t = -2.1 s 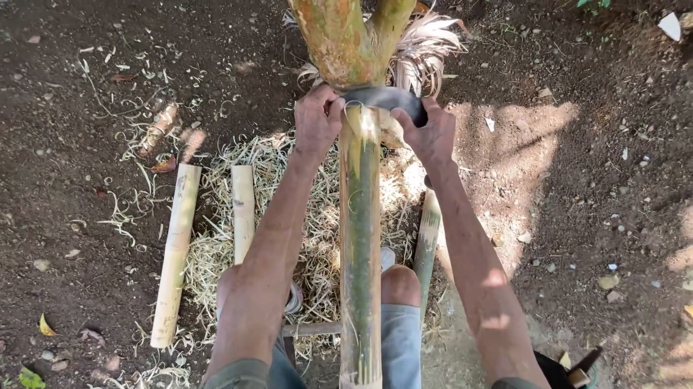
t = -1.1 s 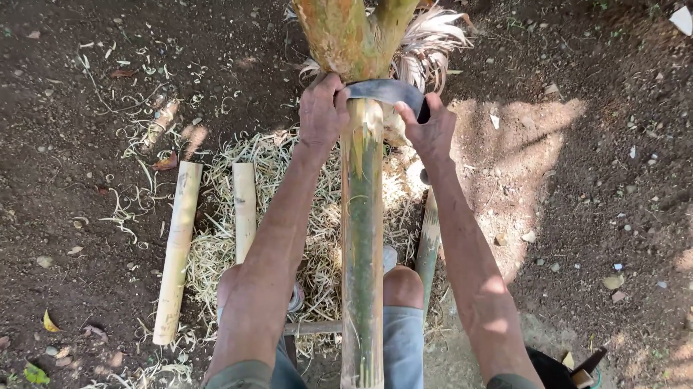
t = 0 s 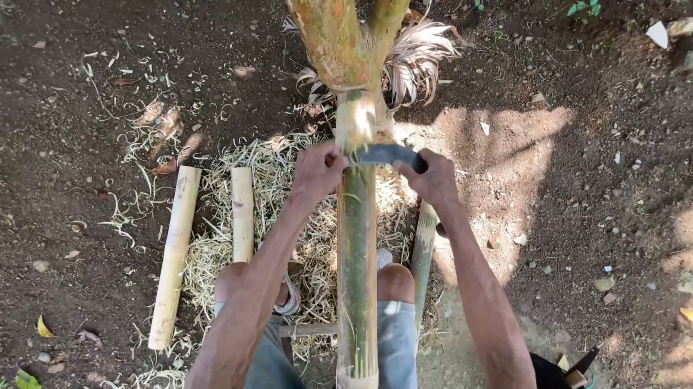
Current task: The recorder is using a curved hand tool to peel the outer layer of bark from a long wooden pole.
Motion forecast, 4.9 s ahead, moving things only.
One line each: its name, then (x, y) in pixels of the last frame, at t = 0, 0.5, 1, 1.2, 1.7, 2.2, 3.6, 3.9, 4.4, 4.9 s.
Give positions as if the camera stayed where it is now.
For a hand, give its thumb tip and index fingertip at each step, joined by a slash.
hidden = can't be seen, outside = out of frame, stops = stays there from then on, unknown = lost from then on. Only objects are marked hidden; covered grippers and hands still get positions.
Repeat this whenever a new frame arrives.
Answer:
curved sickle knife: (396, 155) (398, 169) (398, 125) (392, 98) (391, 118) (391, 141) (396, 116) (392, 106) (391, 125) (392, 122)
left hand: (341, 166)/(342, 169) (339, 182)/(339, 191) (344, 126)/(344, 134) (344, 95)/(341, 102) (341, 116)/(334, 123) (337, 138)/(334, 148) (339, 110)/(343, 117) (332, 96)/(333, 106) (338, 119)/(338, 126) (334, 124)/(334, 132)
right hand: (394, 171)/(414, 177) (398, 172)/(416, 173) (395, 141)/(410, 150) (397, 112)/(409, 122) (389, 134)/(406, 143) (386, 155)/(402, 161) (391, 125)/(406, 136) (385, 114)/(397, 117) (386, 136)/(399, 145) (384, 136)/(404, 143)

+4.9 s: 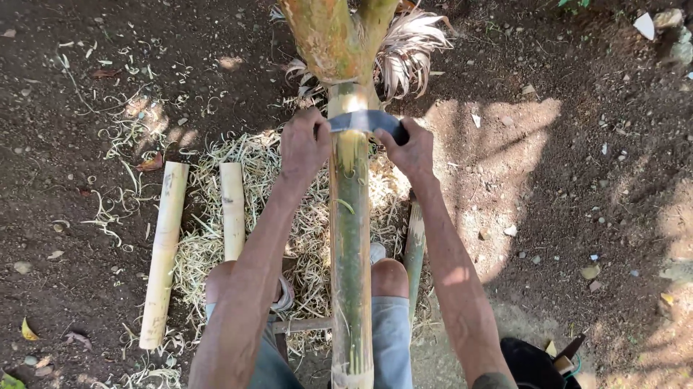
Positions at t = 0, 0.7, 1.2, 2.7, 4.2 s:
curved sickle knife: (381, 121) (376, 124) (383, 183) (428, 209) (383, 71)
long bamboo pole: (351, 240) (351, 240) (351, 240) (375, 264) (367, 219)
left hand: (324, 124)/(324, 132) (318, 133)/(320, 140) (332, 195)/(334, 198) (388, 344)/(383, 312) (329, 82)/(330, 71)
right hand: (374, 135)/(393, 141) (370, 139)/(388, 140) (382, 194)/(395, 199) (428, 228)/(442, 243) (384, 84)/(414, 83)

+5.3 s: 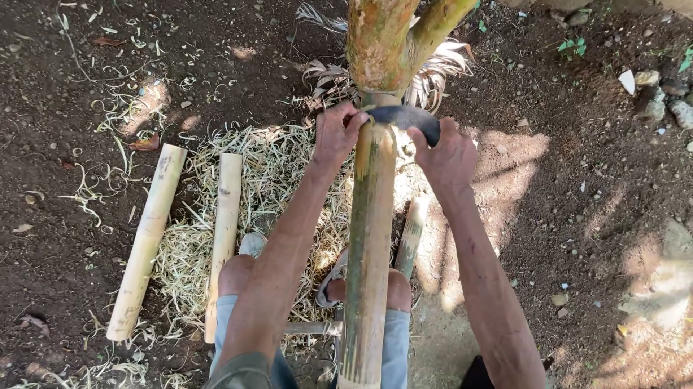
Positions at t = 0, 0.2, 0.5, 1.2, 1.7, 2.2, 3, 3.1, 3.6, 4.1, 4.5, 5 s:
curved sickle knife: (415, 117) (414, 119) (409, 138) (406, 166) (412, 101) (410, 122) (413, 101) (413, 106) (413, 161) (412, 110) (409, 139) (406, 157)
left hand: (363, 115)/(360, 122) (359, 118)/(357, 122) (353, 139)/(353, 143) (353, 174)/(353, 173) (360, 101)/(361, 98) (356, 123)/(356, 127) (363, 102)/(359, 103) (364, 104)/(361, 105) (357, 166)/(354, 172) (364, 106)/(360, 107) (361, 131)/(357, 130) (353, 157)/(351, 158)
right hand: (412, 130)/(437, 137) (406, 130)/(436, 140) (405, 152)/(431, 156) (402, 176)/(427, 179) (410, 115)/(435, 123) (408, 132)/(435, 136) (410, 114)/(437, 125) (410, 119)/(435, 129) (405, 175)/(430, 181) (412, 119)/(429, 131) (406, 151)/(428, 162) (401, 164)/(425, 167)

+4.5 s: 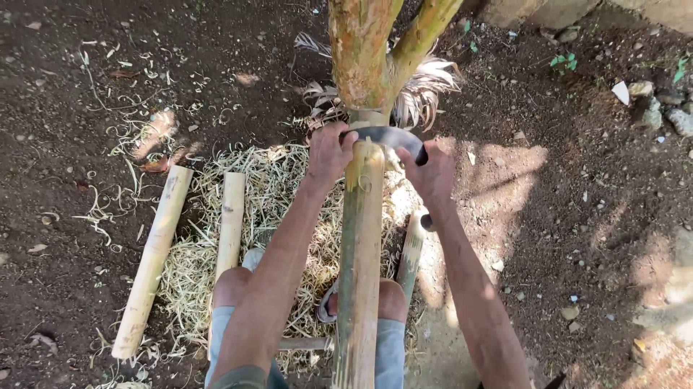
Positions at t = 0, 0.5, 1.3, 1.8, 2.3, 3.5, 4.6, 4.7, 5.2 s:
curved sickle knife: (401, 137) (398, 154) (397, 174) (398, 133) (397, 148) (402, 112) (395, 151) (395, 144) (398, 172)
left hand: (354, 132)/(350, 131) (348, 157)/(346, 159) (345, 183)/(342, 184) (347, 137)/(344, 139) (347, 156)/(344, 160) (355, 105)/(349, 107) (347, 143)/(341, 147) (349, 138)/(343, 140) (343, 174)/(340, 181)
right hand: (398, 149)/(421, 158) (394, 162)/(418, 164) (395, 181)/(415, 187) (393, 148)/(415, 150) (392, 162)/(417, 166) (398, 123)/(419, 130) (388, 164)/(407, 174) (390, 155)/(406, 162) (394, 175)/(410, 182)

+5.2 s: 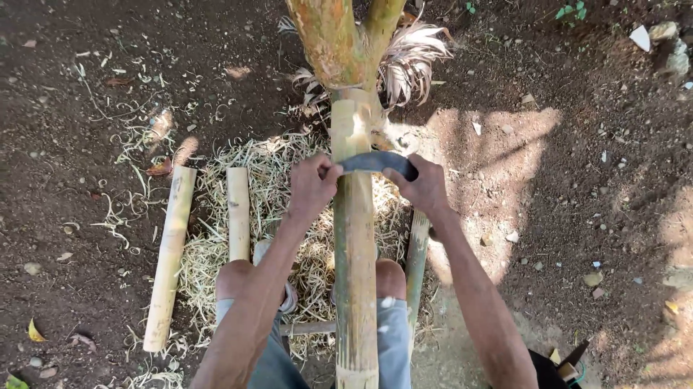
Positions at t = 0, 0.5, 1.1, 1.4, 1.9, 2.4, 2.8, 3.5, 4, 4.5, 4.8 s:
curved sickle knife: (391, 161) (389, 99) (391, 138) (389, 141) (389, 101) (390, 141) (391, 90) (389, 148) (394, 174) (420, 212) (415, 221)
long bamboo pole: (355, 242) (355, 242) (355, 242) (355, 242) (355, 242) (355, 242) (355, 242) (355, 242) (355, 242) (361, 264) (366, 280)
left hand: (335, 169)/(332, 176) (338, 97)/(333, 104) (338, 137)/(335, 144) (340, 146)/(339, 148) (344, 98)/(336, 100) (338, 139)/(338, 143) (341, 87)/(332, 90) (341, 151)/(336, 156) (344, 180)/(341, 187) (388, 337)/(346, 291) (373, 339)/(363, 302)
right hand: (387, 165)/(406, 170) (386, 114)/(401, 118) (385, 146)/(402, 143) (385, 154)/(404, 160) (385, 115)/(408, 126) (387, 153)/(400, 159) (387, 102)/(409, 110) (388, 161)/(404, 170) (391, 183)/(407, 188) (421, 226)/(431, 243) (415, 237)/(428, 251)

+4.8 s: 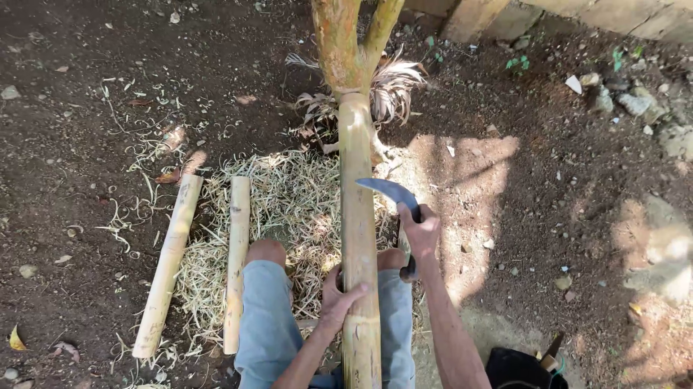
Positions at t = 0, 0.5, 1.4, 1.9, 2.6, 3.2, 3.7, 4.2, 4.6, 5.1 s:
curved sickle knife: (398, 193) (385, 192) (376, 87) (375, 92) (373, 86) (378, 112) (381, 128) (373, 114) (379, 106) (377, 77)
long bamboo pole: (358, 240) (354, 243) (351, 203) stops
left hand: (366, 286)/(355, 264) (365, 284)/(355, 262) (335, 87)/(335, 82) (334, 93)/(332, 96) (329, 93)/(330, 97) (334, 127)/(336, 129) (333, 138)/(334, 143) (328, 126)/(328, 131) (334, 120)/(334, 122) (336, 80)/(331, 83)
right hand: (400, 206)/(411, 222) (386, 203)/(402, 215) (376, 100)/(395, 108) (376, 105)/(396, 110) (371, 95)/(392, 104) (377, 126)/(398, 130) (379, 134)/(400, 137) (373, 123)/(394, 123) (379, 119)/(396, 125) (375, 91)/(391, 94)

